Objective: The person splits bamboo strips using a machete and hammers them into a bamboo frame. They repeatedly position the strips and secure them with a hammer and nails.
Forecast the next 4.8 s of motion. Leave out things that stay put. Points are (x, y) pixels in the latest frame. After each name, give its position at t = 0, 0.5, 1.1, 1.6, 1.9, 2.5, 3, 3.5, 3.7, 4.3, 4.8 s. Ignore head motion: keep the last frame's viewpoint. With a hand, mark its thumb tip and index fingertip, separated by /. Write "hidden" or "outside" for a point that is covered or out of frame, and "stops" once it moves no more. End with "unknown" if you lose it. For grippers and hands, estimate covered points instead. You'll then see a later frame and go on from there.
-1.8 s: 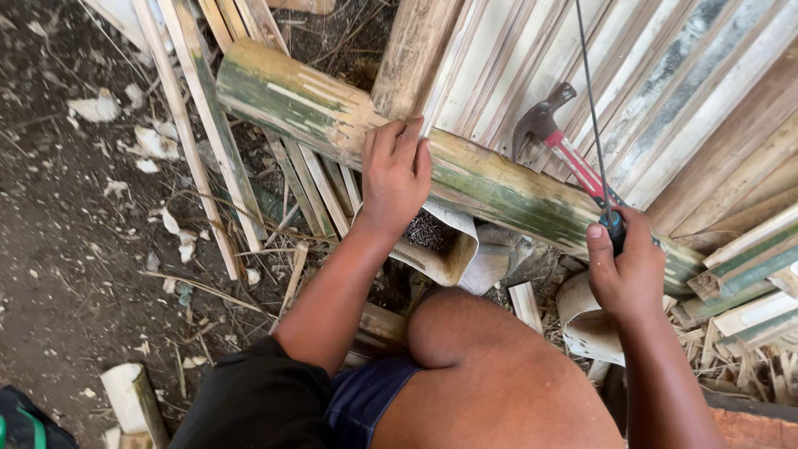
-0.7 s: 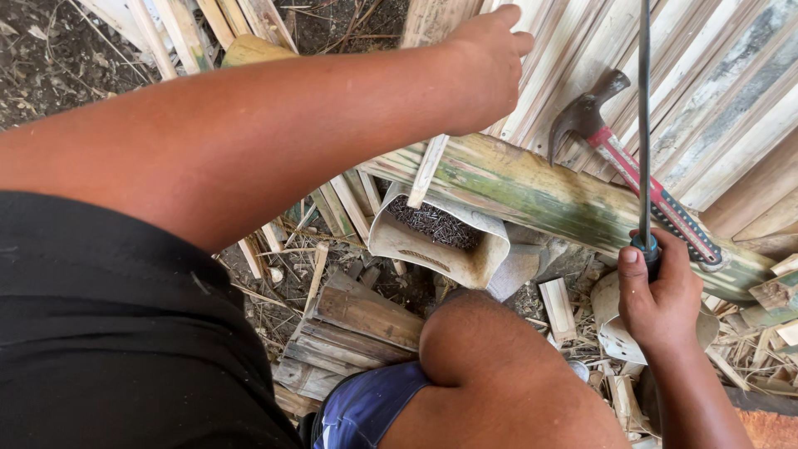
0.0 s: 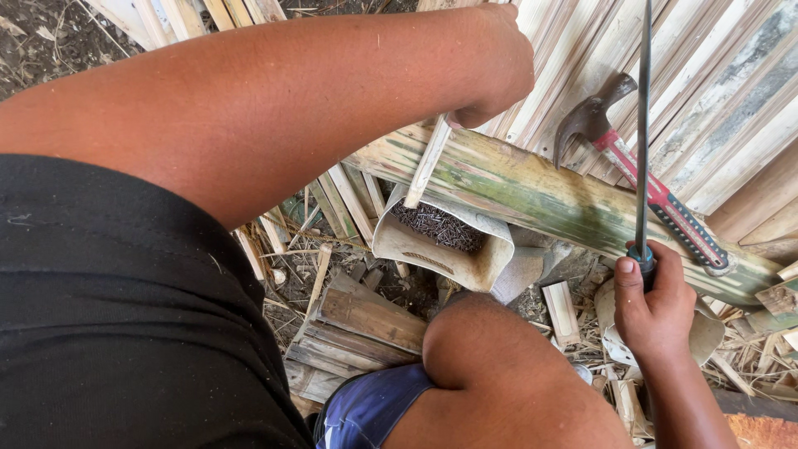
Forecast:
machete with blue handle: (643, 143) (636, 151) (646, 168) outside outside outside outside outside outside outside outside
thin pale bamboo strip: (439, 140) (444, 135) (471, 136) outside (755, 430) outside outside outside outside stops
left hand: (443, 119)/(467, 100) (446, 117)/(465, 103) (479, 108)/(488, 103) outside/(786, 326) outside/(758, 447) outside/(714, 431) outside/(707, 437) (711, 435)/(717, 426) (706, 440)/(704, 425) (699, 437)/(692, 418) outside/(691, 423)
right hand: (623, 258)/(641, 247) (618, 260)/(637, 248) (620, 280)/(638, 266) outside outside outside outside outside outside outside outside

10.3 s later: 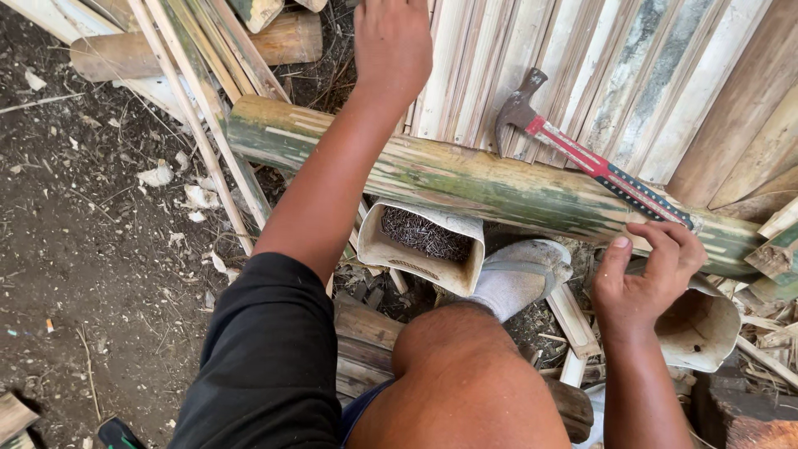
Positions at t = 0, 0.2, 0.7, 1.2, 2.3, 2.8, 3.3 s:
thin pale bamboo strip: hidden hidden (648, 108) hidden outside outside outside
left hand: (416, 21)/outside (407, 43)/outside (616, 122)/(645, 84) unknown
right hand: (627, 243)/(632, 235) (617, 235)/(623, 230) outside outside outside outside outside

